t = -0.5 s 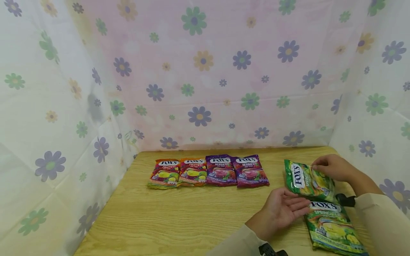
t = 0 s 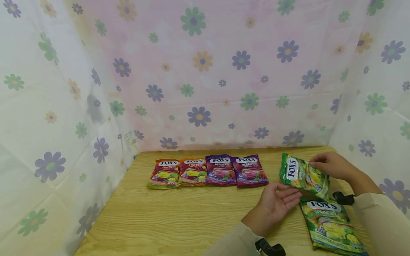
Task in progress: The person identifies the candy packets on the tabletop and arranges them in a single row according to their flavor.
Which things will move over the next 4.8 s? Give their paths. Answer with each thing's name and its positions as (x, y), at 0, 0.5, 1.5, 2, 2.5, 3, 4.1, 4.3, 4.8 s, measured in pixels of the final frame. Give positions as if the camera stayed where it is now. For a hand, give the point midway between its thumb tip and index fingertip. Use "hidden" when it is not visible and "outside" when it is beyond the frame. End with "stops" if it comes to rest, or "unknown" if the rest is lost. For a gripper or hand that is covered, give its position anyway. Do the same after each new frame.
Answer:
green Fox's candy packet: (304, 176) (299, 173) (290, 164) (285, 163) (281, 164) (280, 169) (279, 172) stops
left hand: (285, 187) (276, 181) (265, 161) (262, 160) (260, 160) (260, 162) stops
right hand: (305, 163) (303, 162) (298, 160) (295, 160) (291, 162) (289, 167) (288, 172) stops

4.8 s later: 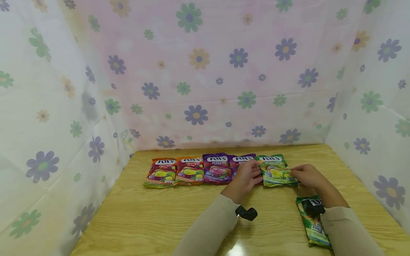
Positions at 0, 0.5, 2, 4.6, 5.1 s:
green Fox's candy packet: (313, 225) (313, 225) (313, 225) (328, 224) (330, 221)
left hand: (255, 162) (254, 162) (273, 181) (301, 219) (303, 216)
right hand: (286, 171) (286, 171) (315, 178) unknown

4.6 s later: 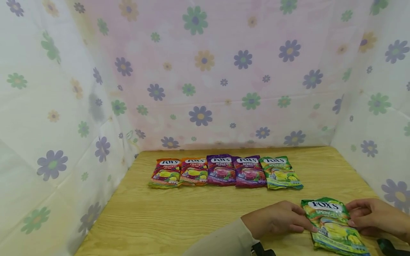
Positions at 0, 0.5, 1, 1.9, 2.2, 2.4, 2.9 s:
green Fox's candy packet: (333, 226) (335, 224) (332, 211) (321, 183) (319, 176) (316, 171) hidden
left hand: (306, 221) (308, 218) (306, 210) (297, 180) (295, 173) (293, 167) unknown

